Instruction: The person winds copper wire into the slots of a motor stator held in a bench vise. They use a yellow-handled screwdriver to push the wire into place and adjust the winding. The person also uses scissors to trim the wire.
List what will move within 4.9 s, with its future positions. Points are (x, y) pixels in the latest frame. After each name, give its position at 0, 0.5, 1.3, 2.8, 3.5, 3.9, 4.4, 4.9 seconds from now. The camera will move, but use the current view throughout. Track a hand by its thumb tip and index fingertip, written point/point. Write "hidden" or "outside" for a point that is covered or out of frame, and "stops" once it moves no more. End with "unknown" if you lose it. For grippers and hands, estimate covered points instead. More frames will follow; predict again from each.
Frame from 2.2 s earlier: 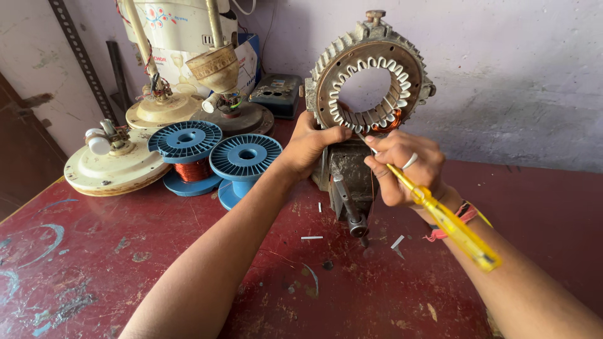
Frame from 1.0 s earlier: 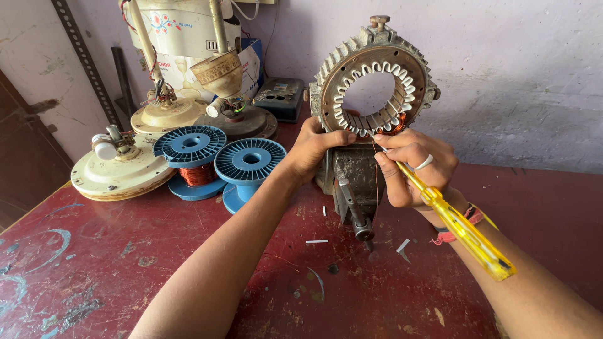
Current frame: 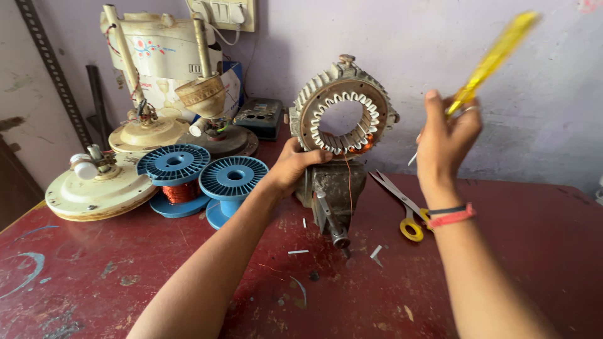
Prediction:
yellow-handled screwdriver: (466, 92) (375, 190) (379, 215) stops
thin copper wire strand: (350, 184) (350, 184) (360, 186) (345, 172) (330, 200) (341, 194) (356, 186) (355, 196)
left hand: (326, 155)/(329, 143) (328, 154)/(326, 137) (335, 156)/(331, 132) (333, 155)/(332, 141) (334, 157)/(332, 137) (333, 155)/(331, 135) (334, 157)/(332, 135) (274, 83)/(280, 83)
right hand: (432, 98)/(440, 109) (376, 203)/(388, 210) (364, 197)/(352, 188) (347, 177)/(341, 168) (351, 198)/(357, 204) (287, 338)/outside (323, 279)/(316, 277) (349, 190)/(363, 191)

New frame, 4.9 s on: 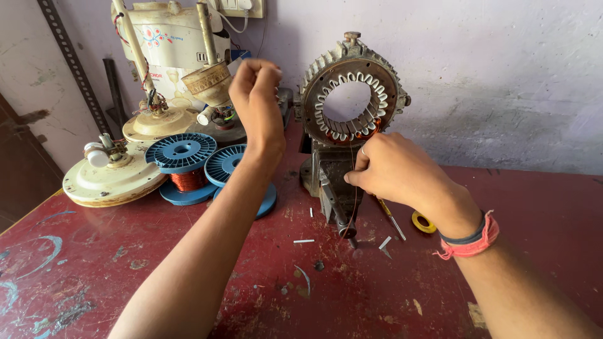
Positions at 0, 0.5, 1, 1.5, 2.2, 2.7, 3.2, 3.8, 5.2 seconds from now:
thin copper wire strand: (354, 184) (356, 179) (364, 124) (334, 121) (348, 129) (344, 136) (339, 128) (340, 128) (340, 134)
left hand: (273, 66)/(280, 66) (337, 154)/(356, 144) (342, 149)/(343, 142) (314, 135)/(305, 135) (326, 141)/(324, 149) (337, 141)/(304, 144) (336, 146)/(294, 149) (335, 146)/(285, 132) (328, 142)/(329, 114)
right hand: (350, 178)/(365, 179) (359, 204)/(373, 205) (378, 131)/(373, 124) (359, 128)/(345, 116) (363, 124)/(361, 119) (350, 128)/(352, 116) (348, 125)/(347, 115) (347, 129)/(342, 116) (346, 148)/(339, 114)

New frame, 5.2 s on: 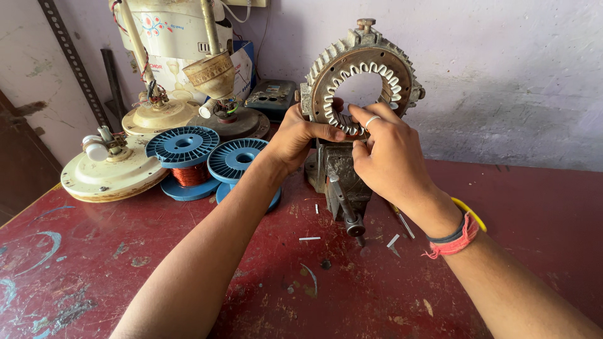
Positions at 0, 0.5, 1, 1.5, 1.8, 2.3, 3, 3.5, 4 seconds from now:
thin copper wire strand: (352, 127) (361, 132) (355, 131) (354, 132) (361, 135) (360, 135) (367, 166) (361, 185) hidden
left hand: (339, 136)/(340, 107) (340, 137)/(340, 112) (339, 138)/(337, 109) (339, 138)/(340, 113) (340, 138)/(342, 123) (338, 138)/(345, 128) stops
right hand: (359, 142)/(351, 107) (363, 136)/(354, 110) (361, 127)/(357, 115) (357, 133)/(355, 117) (364, 136)/(365, 123) (362, 136)/(365, 128) (369, 168)/(371, 170) (362, 189)/(375, 191) (369, 134)/(371, 97)

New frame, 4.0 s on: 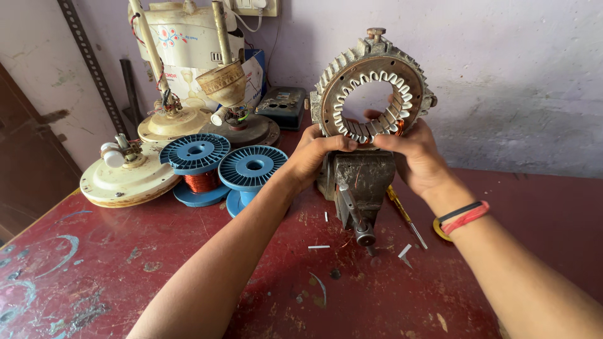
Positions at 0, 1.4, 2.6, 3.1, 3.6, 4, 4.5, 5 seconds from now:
thin copper wire strand: hidden (373, 145) (368, 161) (358, 190) (347, 224) (363, 175) (335, 240) hidden
left hand: (347, 144)/(354, 137) (364, 145)/(359, 121) (351, 144)/(352, 131) (359, 146)/(358, 128) (353, 143)/(355, 132) (358, 141)/(356, 130) (362, 147)/(358, 128) (360, 140)/(338, 122)
right hand: (381, 143)/(383, 104) (404, 121)/(385, 122) (375, 171)/(375, 166) (351, 330)/(350, 322) (410, 175)/(373, 160) (378, 170)/(371, 164) (369, 243)/(367, 247) outside

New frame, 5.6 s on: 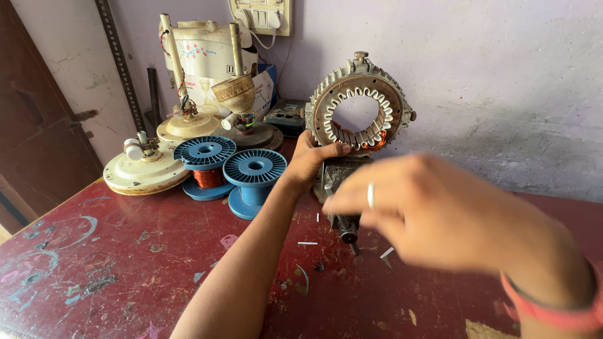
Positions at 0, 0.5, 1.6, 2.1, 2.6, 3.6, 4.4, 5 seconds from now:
yellow-handled screwdriver: (388, 211) (388, 211) (388, 211) (388, 211) (388, 211) (388, 211) (409, 174) (439, 100)
thin copper wire strand: hidden (351, 157) hidden hidden (295, 182) (285, 197) (287, 178) (287, 178)
left hand: (346, 148)/(337, 131) (343, 147)/(341, 134) (347, 145)/(330, 128) (349, 149)/(339, 131) (348, 151)/(339, 130) (351, 152)/(345, 130) (351, 151)/(341, 126) (347, 127)/(307, 42)
right hand: (370, 228)/(334, 216) (354, 167)/(355, 155) outside unknown

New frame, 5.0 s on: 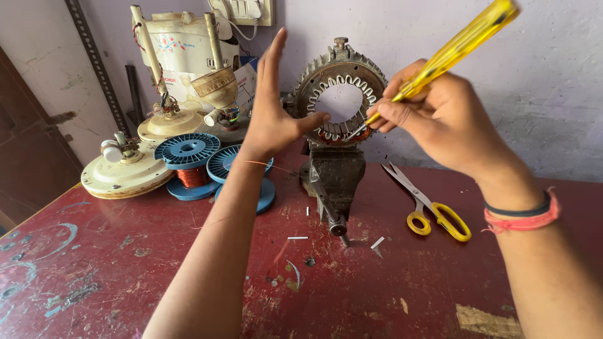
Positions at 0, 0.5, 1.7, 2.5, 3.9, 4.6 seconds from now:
yellow-handled screwdriver: (411, 89) (389, 102) (353, 182) (342, 167) (403, 116) (412, 124)
left hand: (325, 120)/(278, 34) (335, 143)/(331, 117) (326, 144)/(326, 121) (328, 144)/(328, 126) (329, 146)/(328, 123) (325, 144)/(319, 126)
right hand: (386, 107)/(386, 98) (369, 118)/(370, 106) (346, 153)/(344, 157) (332, 152)/(336, 146) (365, 129)/(365, 125) (371, 132)/(371, 133)

